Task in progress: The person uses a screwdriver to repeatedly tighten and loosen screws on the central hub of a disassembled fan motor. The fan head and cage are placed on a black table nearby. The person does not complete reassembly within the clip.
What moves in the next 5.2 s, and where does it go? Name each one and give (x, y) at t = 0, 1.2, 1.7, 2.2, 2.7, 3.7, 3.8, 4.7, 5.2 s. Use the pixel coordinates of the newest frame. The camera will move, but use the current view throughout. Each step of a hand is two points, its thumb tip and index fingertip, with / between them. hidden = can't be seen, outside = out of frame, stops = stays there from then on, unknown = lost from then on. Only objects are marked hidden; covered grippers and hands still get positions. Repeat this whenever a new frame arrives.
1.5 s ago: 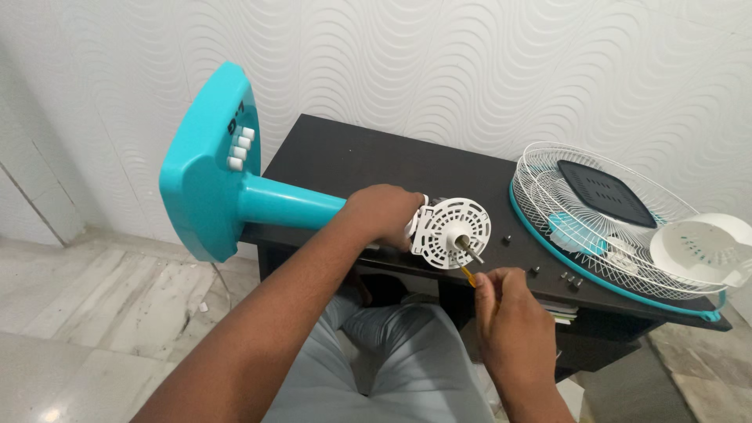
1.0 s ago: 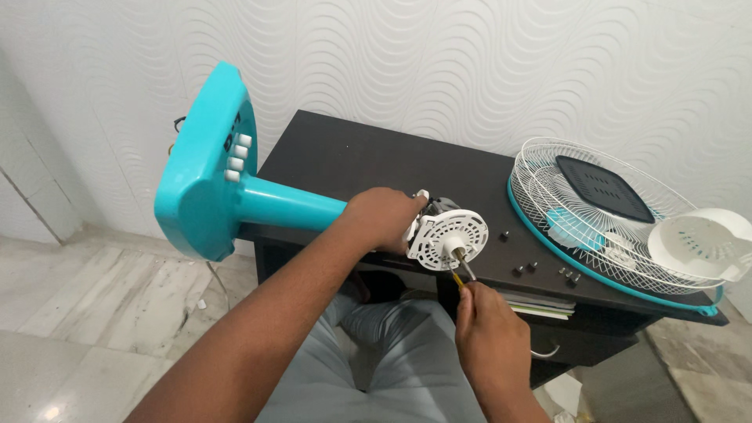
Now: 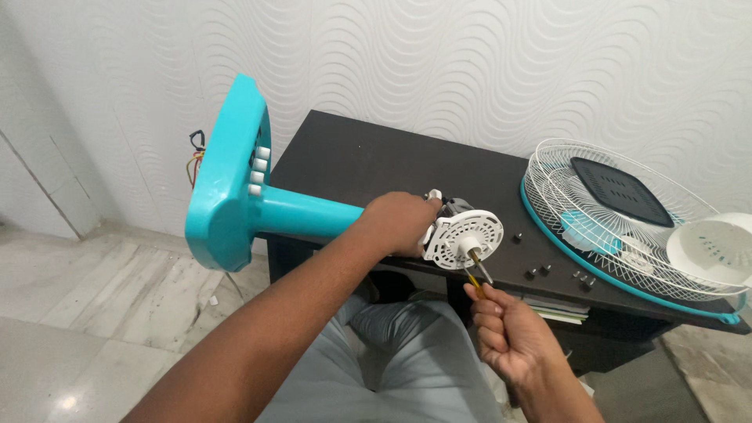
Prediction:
right hand: (481, 292)/(464, 297) (471, 299)/(477, 299) (479, 291)/(479, 291) (480, 287)/(470, 290) (467, 293)/(473, 291) (468, 284)/(468, 286) (470, 278)/(455, 284) (463, 284)/(468, 277) (475, 275)/(461, 274)

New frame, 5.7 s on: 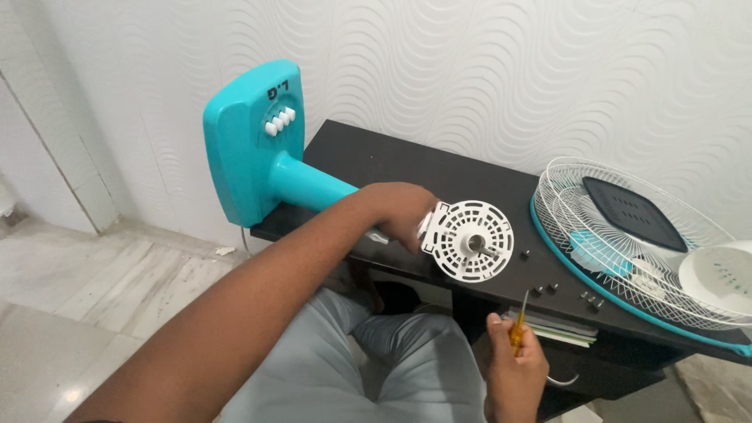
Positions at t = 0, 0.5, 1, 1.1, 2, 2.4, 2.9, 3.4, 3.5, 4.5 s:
yellow-handled screwdriver: (518, 325) (522, 277) (512, 269) (514, 270) (510, 279) (506, 281) (504, 283) (499, 288) (501, 289) (501, 280)
left hand: (413, 251)/(435, 233) (401, 255)/(413, 246) (401, 255)/(416, 245) (401, 255)/(418, 245) (398, 256)/(422, 242) (399, 257)/(421, 243) (399, 256)/(420, 243) (398, 255)/(423, 242) (399, 256)/(423, 241) (396, 257)/(415, 246)
right hand: (495, 316)/(494, 325) (509, 272)/(507, 266) (493, 273)/(487, 276) (494, 274)/(489, 275) (491, 280)/(506, 262) (488, 281)/(507, 262) (485, 282)/(505, 261) (481, 288)/(504, 266) (481, 287)/(505, 265) (485, 280)/(504, 255)

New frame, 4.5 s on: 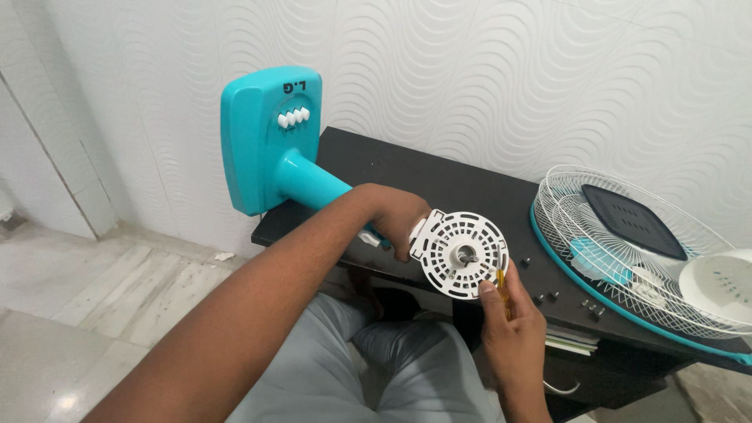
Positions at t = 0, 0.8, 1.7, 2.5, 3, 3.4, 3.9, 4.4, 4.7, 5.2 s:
yellow-handled screwdriver: (502, 284) (501, 286) (502, 292) (495, 309) (490, 337) (519, 330) (506, 313) (504, 309) stops
left hand: (397, 259)/(416, 248) (398, 260)/(420, 248) (399, 262)/(419, 247) (400, 259)/(415, 248) (400, 259)/(419, 247) (410, 261)/(429, 243) (412, 261)/(434, 242) stops
right hand: (486, 283)/(505, 260) (485, 286)/(504, 266) (481, 289)/(504, 270) (497, 318)/(483, 308) (502, 348)/(494, 346) (518, 342)/(527, 331) (496, 306)/(506, 298) (492, 303)/(501, 297) (492, 307)/(503, 300) (486, 293)/(502, 314)

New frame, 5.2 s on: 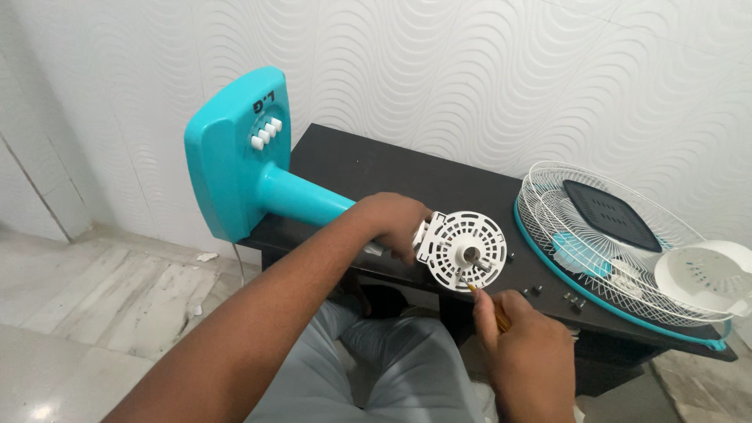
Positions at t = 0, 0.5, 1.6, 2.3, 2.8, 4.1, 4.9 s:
yellow-handled screwdriver: (489, 304) (470, 308) (482, 290) (487, 298) (492, 292) stops
right hand: (476, 294)/(491, 313) (455, 304)/(461, 292) (478, 305)/(483, 284) (464, 312)/(475, 280) (479, 302)/(488, 285) (490, 295)/(502, 301) (486, 293)/(506, 301)

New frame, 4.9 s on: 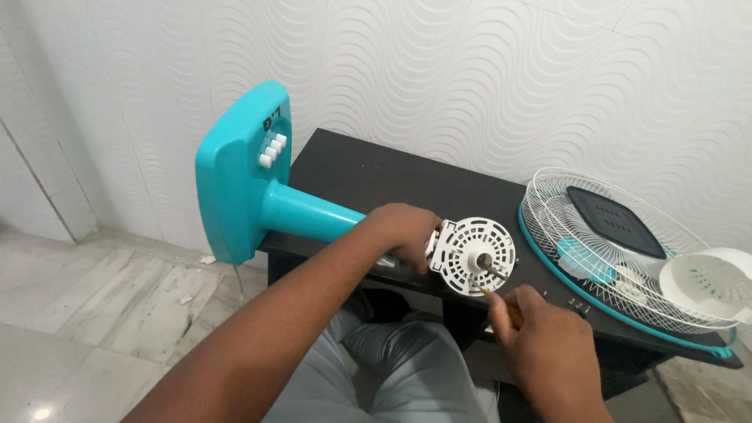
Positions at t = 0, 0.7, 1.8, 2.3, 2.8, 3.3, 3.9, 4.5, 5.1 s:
yellow-handled screwdriver: (497, 301) (496, 302) (503, 301) (503, 295) (497, 291) (500, 296) (500, 298) (506, 305) (533, 270)
right hand: (490, 302)/(511, 310) (488, 304)/(509, 311) (490, 299)/(501, 289) (489, 297)/(500, 286) (486, 289)/(504, 288) (489, 304)/(493, 285) (484, 301)/(495, 277) (490, 309)/(507, 290) (514, 305)/(519, 284)

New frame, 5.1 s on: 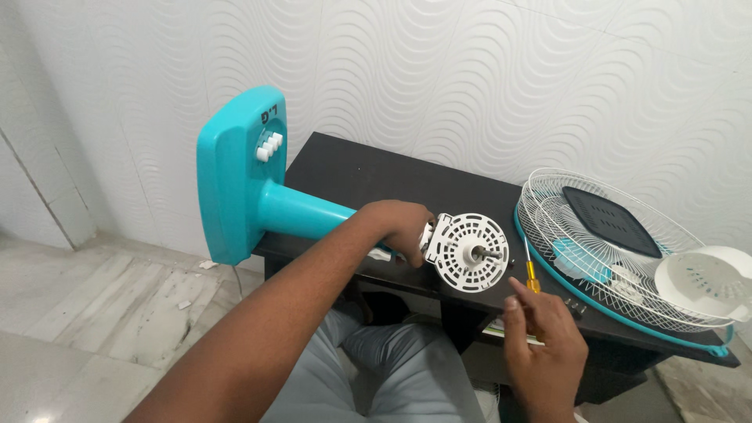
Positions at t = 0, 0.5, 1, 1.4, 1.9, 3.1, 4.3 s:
yellow-handled screwdriver: (531, 274) (531, 274) (531, 274) (531, 274) (531, 274) (500, 300) (498, 288)
left hand: (411, 265)/(424, 244) (409, 273)/(428, 237) (415, 277)/(422, 245) (462, 229)/(428, 247) (459, 241)/(423, 245) stops
right hand: (511, 303)/(515, 282) (448, 289)/(518, 248) (444, 291)/(516, 248) (445, 291)/(518, 250) (447, 295)/(516, 251) (492, 302)/(497, 289) (492, 284)/(511, 271)

